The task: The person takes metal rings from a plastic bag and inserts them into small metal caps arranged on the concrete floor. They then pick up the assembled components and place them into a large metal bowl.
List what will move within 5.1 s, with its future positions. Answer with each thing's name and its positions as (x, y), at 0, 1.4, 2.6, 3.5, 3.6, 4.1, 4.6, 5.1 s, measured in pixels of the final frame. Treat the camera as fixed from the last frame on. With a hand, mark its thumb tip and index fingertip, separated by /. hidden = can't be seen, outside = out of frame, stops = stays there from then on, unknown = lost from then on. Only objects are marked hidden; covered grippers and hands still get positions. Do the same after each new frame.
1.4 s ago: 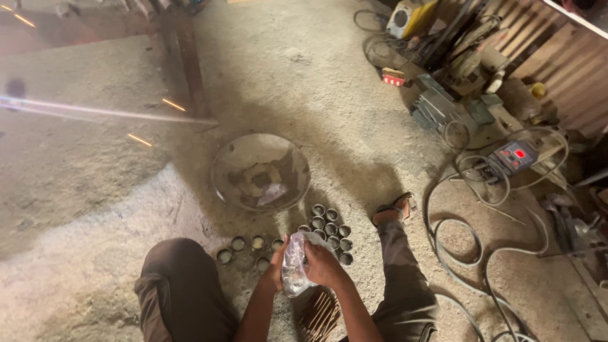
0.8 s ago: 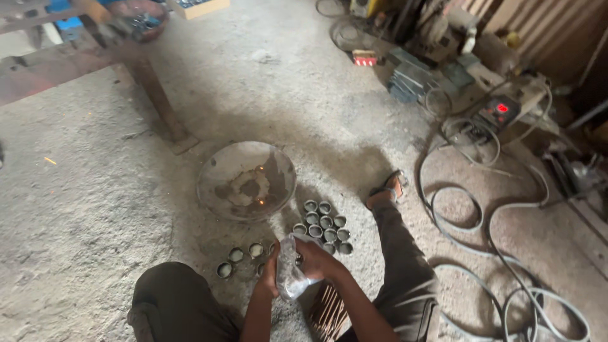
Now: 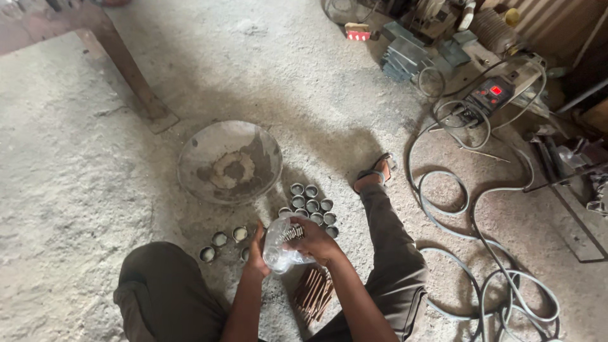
clear plastic bag of rings: (282, 245) (244, 245) hidden hidden hidden hidden hidden hidden
bunch of metal rings: (293, 233) (307, 223) (320, 216) (321, 207) (319, 208) (314, 190) (326, 191) (331, 204)
left hand: (257, 222)/(285, 224) (219, 242)/(233, 230) unknown
right hand: (285, 247)/(287, 222) (294, 230)/(299, 217) (312, 226)/(314, 213) (316, 213)/(319, 204) (317, 211)/(316, 202) (314, 191)/(311, 184) (326, 187)/(328, 179) (329, 201)/(329, 197)

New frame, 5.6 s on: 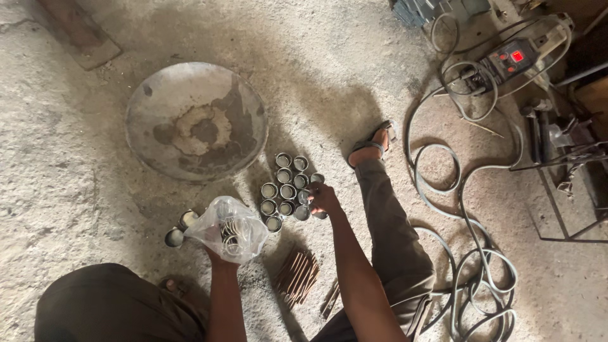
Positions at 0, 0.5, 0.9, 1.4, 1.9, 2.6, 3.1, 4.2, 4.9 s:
bunch of metal rings: (312, 195) (331, 184) (325, 188) (306, 163) (310, 203) (290, 199) (293, 200) hidden hidden
right hand: (311, 194)/(306, 186) (337, 180)/(336, 161) (323, 197)/(325, 176) (308, 170)/(304, 156) (306, 195)/(308, 196) (294, 204)/(290, 192) (289, 202)/(293, 196) (266, 212)/(261, 208) (263, 218)/(264, 207)

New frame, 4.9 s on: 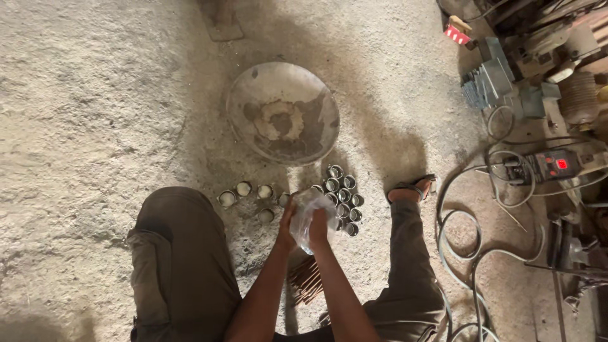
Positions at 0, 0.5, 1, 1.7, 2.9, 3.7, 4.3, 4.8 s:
clear plastic bag of rings: (310, 219) (273, 231) (234, 214) (220, 206) (221, 207) (219, 204) (217, 208) (210, 207)
bunch of metal rings: hidden (274, 217) (293, 180) (286, 192) (272, 173) (280, 192) (262, 171) (243, 180)
left hand: (293, 203)/(297, 192) (258, 209)/(262, 200) (217, 201)/(219, 190) (209, 196)/(210, 187) stops
right hand: (297, 218)/(301, 209) (268, 230)/(266, 212) (288, 186)/(290, 174) (283, 192)/(282, 187) (272, 171)/(270, 164) (276, 199)/(281, 195) (258, 172)/(259, 169) (245, 181)/(241, 171)

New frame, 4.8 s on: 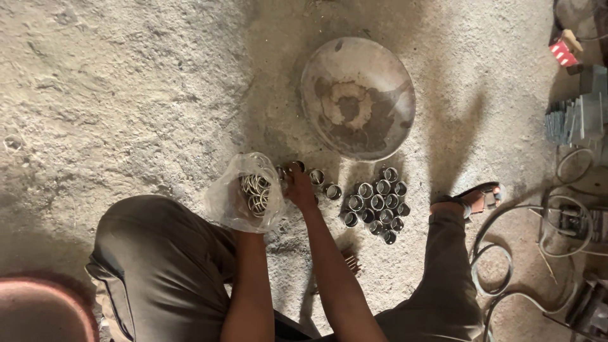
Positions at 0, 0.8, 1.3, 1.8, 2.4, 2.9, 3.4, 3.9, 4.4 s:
clear plastic bag of rings: (247, 194) (304, 242) (301, 246) (305, 257) stops
small metal cap: (351, 219) (351, 219) (351, 219) (351, 219) (351, 219) (351, 219) (351, 219) (355, 225) (419, 260)
left hand: (253, 183)/(255, 175) (309, 239)/(309, 235) (296, 210)/(293, 197) (293, 212)/(290, 206) (292, 213)/(292, 207) (290, 209)/(283, 203) (311, 224)/(316, 211) (339, 234)/(342, 227) (391, 248)/(388, 243)
right hand: (286, 176)/(286, 165) (303, 250)/(302, 242) (301, 255)/(300, 248) (332, 255)/(334, 262) (343, 252)/(346, 256) (340, 235)/(342, 238) (322, 224)/(326, 232) (341, 221)/(348, 226) (408, 248)/(387, 245)

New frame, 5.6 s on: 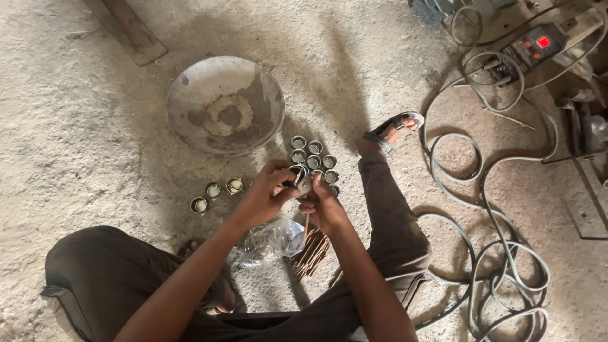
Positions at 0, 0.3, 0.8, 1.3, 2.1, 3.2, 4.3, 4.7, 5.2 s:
small metal cap: (298, 178) (277, 174) (272, 162) (264, 159) (279, 170) (278, 175) (275, 172) (279, 175) (287, 175)
thin copper-colored rod: (307, 220) (314, 201) (304, 183) (292, 188) (294, 193) (293, 195) (290, 200) (291, 198) (298, 196)
left hand: (296, 191)/(295, 178) (276, 181)/(272, 171) (273, 173)/(275, 163) (271, 171)/(267, 160) (284, 185)/(282, 175) (267, 194)/(281, 183) (278, 194)/(276, 184) (285, 196)/(281, 185) (284, 198)/(287, 188)
right hand: (322, 174)/(305, 183) (334, 183)/(328, 175) (320, 198)/(323, 189) (304, 212)/(306, 208) (295, 202)/(297, 195) (298, 204)/(300, 205) (292, 212)/(289, 218) (293, 211)/(287, 211) (307, 204)/(303, 209)

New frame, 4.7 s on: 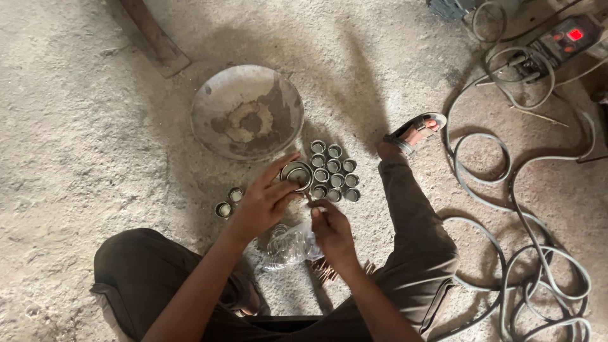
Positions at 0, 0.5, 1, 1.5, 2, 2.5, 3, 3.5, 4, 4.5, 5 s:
large shallow metal bowl: (247, 113) (247, 113) (247, 113) (247, 113) (247, 113) (247, 113) (247, 113) (247, 113) (247, 113) (255, 121) (263, 123)
small metal cap: (296, 177) (305, 176) (304, 180) (305, 177) (299, 170) (302, 172) (320, 176) (373, 130) (378, 142) (359, 126) (358, 122)
thin copper-colored rod: (310, 199) (316, 197) (313, 193) (313, 189) (311, 186) (314, 191) hidden hidden hidden hidden hidden
left hand: (302, 197)/(298, 186) (302, 199)/(305, 189) (309, 202)/(309, 191) (308, 197)/(304, 184) (307, 188)/(304, 179) (304, 187)/(303, 177) (311, 187)/(316, 166) (264, 169)/(251, 163) (251, 164)/(232, 169) (242, 176)/(231, 173) (244, 176)/(234, 173)
right hand: (313, 212)/(306, 211) (326, 205)/(322, 210) (323, 203)/(320, 206) (323, 201)/(325, 204) (321, 198)/(321, 201) (324, 199)/(323, 213) (310, 187)/(321, 161) (362, 128)/(380, 126) (368, 139)/(384, 134) (364, 121)/(363, 120) (368, 112)/(353, 122)

